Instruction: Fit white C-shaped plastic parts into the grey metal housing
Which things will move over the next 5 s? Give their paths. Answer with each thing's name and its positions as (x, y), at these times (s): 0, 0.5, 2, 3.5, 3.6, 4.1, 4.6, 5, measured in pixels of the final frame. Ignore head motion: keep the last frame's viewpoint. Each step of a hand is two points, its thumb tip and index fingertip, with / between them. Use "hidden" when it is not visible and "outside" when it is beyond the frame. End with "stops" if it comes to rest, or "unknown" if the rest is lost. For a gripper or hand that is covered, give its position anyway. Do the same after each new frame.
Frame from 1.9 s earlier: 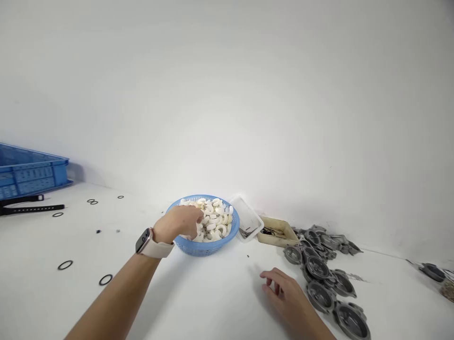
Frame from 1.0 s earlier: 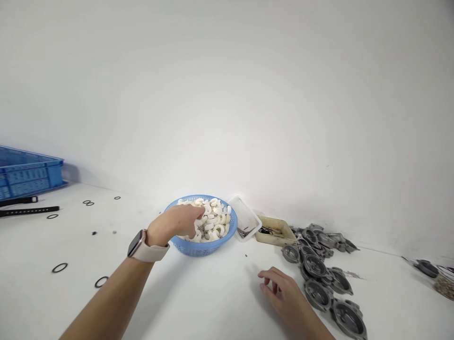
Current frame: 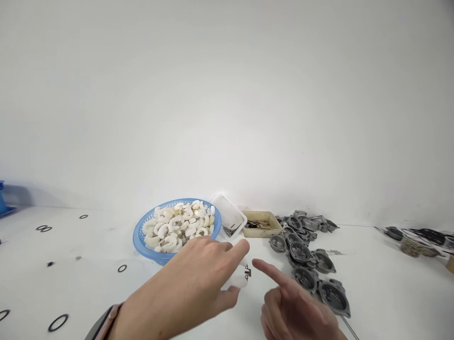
white C-shaped plastic float: (238, 276) (242, 285) (236, 284) stops
left hand: (227, 282)/(235, 270) (225, 287)/(234, 283) (212, 286)/(230, 280) (216, 286)/(231, 279) (216, 286)/(231, 278) (216, 285)/(230, 279) (216, 284)/(231, 278) (212, 284)/(229, 280)
right hand: (309, 300)/(254, 262) (310, 305)/(249, 275) (318, 328)/(244, 276) (326, 336)/(250, 275) (328, 339)/(251, 276) outside/(250, 276) stops

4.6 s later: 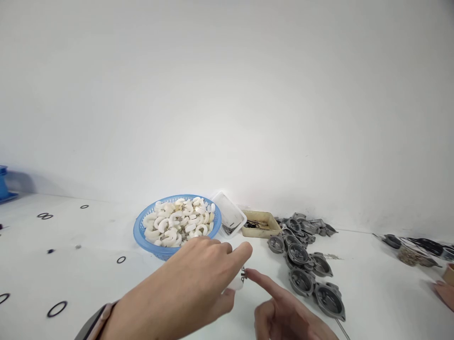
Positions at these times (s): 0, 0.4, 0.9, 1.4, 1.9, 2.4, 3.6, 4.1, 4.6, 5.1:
white C-shaped plastic float: (237, 280) (235, 280) (238, 281) (231, 280) (237, 284) (237, 285) hidden hidden (234, 294) (239, 288)
grey metal carburetor housing: hidden hidden hidden hidden hidden (45, 266) (45, 266) (95, 255) (91, 266) outside
left hand: (215, 280)/(231, 275) (212, 280)/(229, 277) (214, 280)/(232, 276) (210, 282)/(228, 274) (210, 283)/(232, 281) (210, 284)/(232, 282) (194, 330)/(206, 300) (109, 257)/(98, 235) (93, 273)/(110, 240) outside/(166, 328)

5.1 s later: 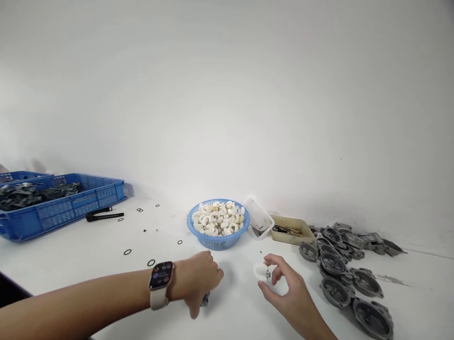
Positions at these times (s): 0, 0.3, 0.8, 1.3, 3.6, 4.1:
white C-shaped plastic float: (262, 272) (265, 269) (263, 271) (250, 282) (253, 290) (246, 288)
grey metal carburetor housing: (205, 297) (210, 292) (218, 282) (215, 277) (218, 270) (208, 264)
left hand: (191, 315)/(209, 288) (208, 322)/(225, 306) (218, 315)/(206, 283) (218, 310)/(214, 287) (250, 293)/(250, 284) (249, 310)/(247, 283)
right hand: (265, 279)/(264, 261) (267, 275)/(267, 257) (265, 278)/(264, 260) (257, 294)/(251, 275) (250, 227)/(253, 221) (271, 280)/(263, 287)

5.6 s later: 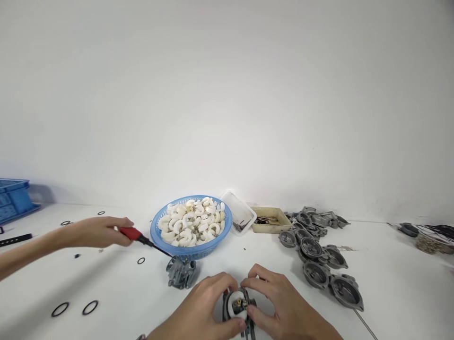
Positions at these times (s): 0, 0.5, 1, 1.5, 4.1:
grey metal carburetor housing: (239, 310) (240, 310) (240, 310) (240, 311) (453, 304)
grey metal carburetor housing: (182, 271) (182, 271) (182, 271) (182, 271) (199, 294)
left hand: (236, 323)/(238, 299) (238, 322)/(239, 299) (238, 323)/(239, 299) (237, 324)/(239, 300) (193, 296)/(190, 296)
right hand: (251, 304)/(241, 297) (255, 309)/(242, 302) (257, 313)/(246, 305) (257, 312)/(245, 303) (223, 306)/(218, 268)

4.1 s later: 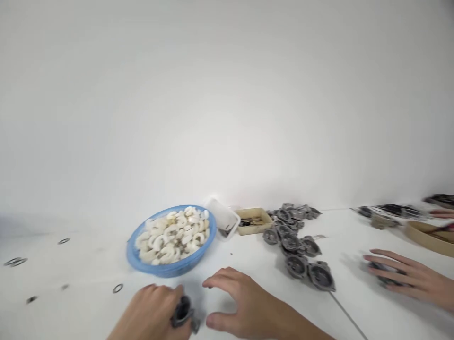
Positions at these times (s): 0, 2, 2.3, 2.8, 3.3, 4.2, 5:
grey metal carburetor housing: (184, 314) hidden (230, 305) (235, 305) (232, 310) (226, 310) (233, 311)
white C-shaped plastic float: hidden hidden hidden (187, 237) (192, 246) (222, 304) (226, 307)
right hand: (207, 321)/(201, 282) (249, 285)/(240, 267) (234, 264)/(227, 256) (188, 243)/(183, 241) (189, 253)/(194, 248) (228, 320)/(225, 285) (221, 235)/(224, 232)

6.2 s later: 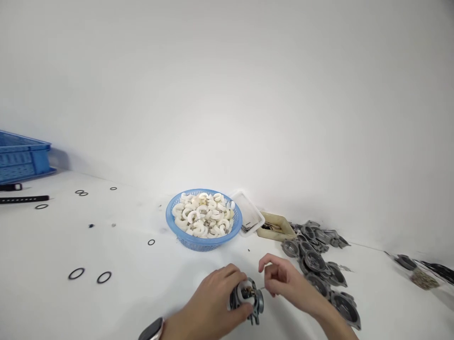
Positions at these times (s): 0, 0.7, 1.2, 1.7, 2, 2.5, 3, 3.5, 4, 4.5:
thin metal hinge pin: (262, 288) (255, 281) (255, 283) (254, 282) (255, 284) (255, 287) (255, 289) hidden hidden hidden
left hand: (245, 307)/(252, 289) (247, 302)/(254, 288) (247, 301)/(255, 288) (248, 300)/(255, 286) (249, 300)/(254, 286) (251, 300)/(251, 288) (252, 302)/(253, 287) (252, 310)/(252, 283) (253, 314)/(248, 286) (244, 312)/(248, 283)
right hand: (266, 282)/(260, 272) (261, 279)/(255, 272) (257, 275)/(252, 268) (254, 274)/(253, 271) (253, 273)/(254, 276) (260, 304)/(256, 286) (259, 302)/(256, 288) (267, 311)/(254, 281) (262, 301)/(259, 288) (261, 302)/(258, 289)

